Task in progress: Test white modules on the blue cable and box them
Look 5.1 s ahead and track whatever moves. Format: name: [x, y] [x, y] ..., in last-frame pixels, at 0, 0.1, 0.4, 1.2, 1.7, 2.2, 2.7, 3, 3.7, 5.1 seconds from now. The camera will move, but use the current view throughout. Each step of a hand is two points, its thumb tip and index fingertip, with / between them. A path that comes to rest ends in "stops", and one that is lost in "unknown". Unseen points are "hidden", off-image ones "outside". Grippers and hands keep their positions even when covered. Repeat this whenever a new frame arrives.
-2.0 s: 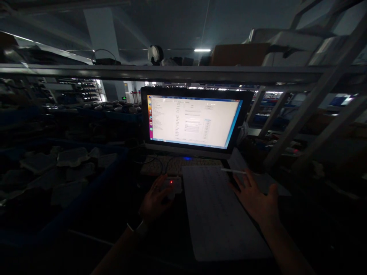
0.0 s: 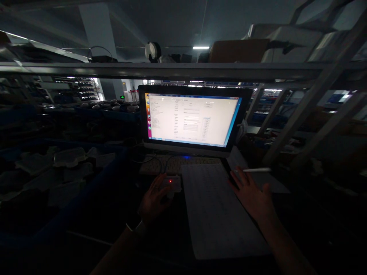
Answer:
white pen: [255, 170] [246, 177] [257, 179] [255, 178] [257, 180] [256, 179] [257, 177] [255, 177] [311, 215] hidden
blue cable: [154, 159] [154, 159] [154, 159] [154, 159] [145, 158] [152, 151] [163, 146] [164, 146] [167, 150] [167, 152]
left hand: [169, 196]/[172, 186] [169, 196]/[172, 186] [169, 196]/[173, 186] [140, 174]/[134, 175] [143, 180]/[137, 181] [150, 193]/[150, 188] [166, 178]/[165, 173] [166, 179]/[165, 173] [164, 182]/[166, 176] [165, 184]/[167, 177]
right hand: [271, 181]/[247, 169] [272, 182]/[247, 169] [268, 181]/[247, 169] [267, 176]/[252, 171] [266, 176]/[251, 171] [267, 176]/[252, 170] [264, 175]/[254, 170] [259, 176]/[254, 171] [286, 210]/[293, 197] unknown

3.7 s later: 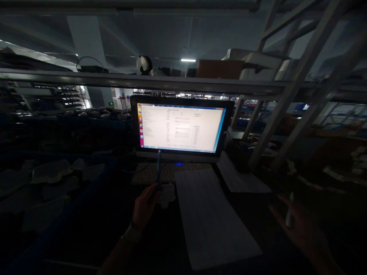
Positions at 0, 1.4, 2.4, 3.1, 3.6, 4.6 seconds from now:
white pen: [290, 212] hidden [294, 220] [267, 195] [256, 187] [252, 189]
blue cable: [159, 159] [160, 161] [160, 161] [142, 155] [139, 155] [138, 155]
left hand: [158, 192]/[159, 186] [158, 194]/[160, 186] [157, 193]/[159, 186] [152, 191]/[150, 184] stops

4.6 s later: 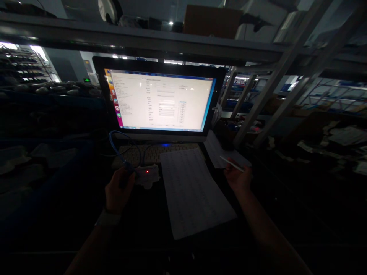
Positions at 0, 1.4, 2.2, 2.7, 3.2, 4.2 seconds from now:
right hand: [244, 162]/[230, 160] [242, 163]/[230, 160] [238, 163]/[235, 165] [235, 162]/[235, 165] [236, 159]/[235, 165] [236, 158]/[235, 164]

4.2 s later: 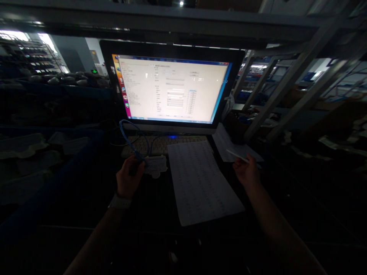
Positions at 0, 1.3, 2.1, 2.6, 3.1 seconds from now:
white pen: [241, 157] [199, 181] [198, 212] [208, 210] [189, 155]
large printed paper sheet: [200, 181] [200, 181] [199, 182] [201, 182] [206, 204]
right hand: [247, 152]/[245, 157] [191, 186]/[186, 170] [194, 243]/[183, 203] [201, 216]/[194, 217] [186, 150]/[180, 157]

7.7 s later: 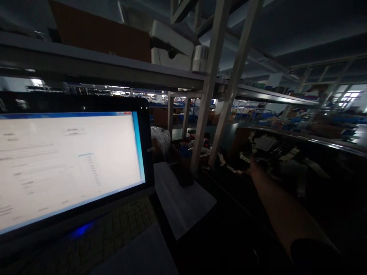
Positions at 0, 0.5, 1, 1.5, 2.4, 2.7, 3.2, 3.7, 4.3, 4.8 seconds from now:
white pen: hidden hidden [224, 263] outside [180, 256] [177, 258] [181, 259] [181, 258] [182, 262] [182, 258]
white plastic module: hidden [261, 162] [180, 251] hidden outside outside outside outside outside outside

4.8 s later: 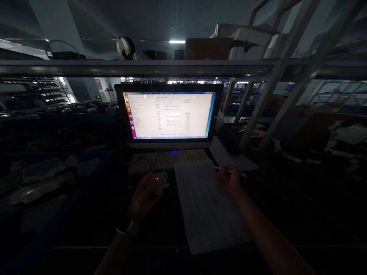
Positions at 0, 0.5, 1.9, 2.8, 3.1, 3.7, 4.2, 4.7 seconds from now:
white pen: [228, 170] [228, 170] [244, 172] [241, 171] [237, 169] [237, 170] [241, 172] [241, 172]
blue cable: [144, 159] [144, 159] [144, 159] [144, 159] [144, 159] [132, 157] [146, 143] [144, 144]
left hand: [159, 192]/[159, 183] [159, 192]/[159, 183] [160, 192]/[159, 183] [161, 193]/[159, 182] [138, 180]/[131, 179] [134, 180]/[126, 177] [153, 178]/[151, 172] [152, 178]/[150, 172]
right hand: [229, 162]/[226, 172] [229, 162]/[226, 172] [247, 165]/[244, 172] [245, 165]/[242, 172] [245, 166]/[241, 171] [242, 165]/[240, 172] [242, 166]/[240, 171] [244, 163]/[239, 171]

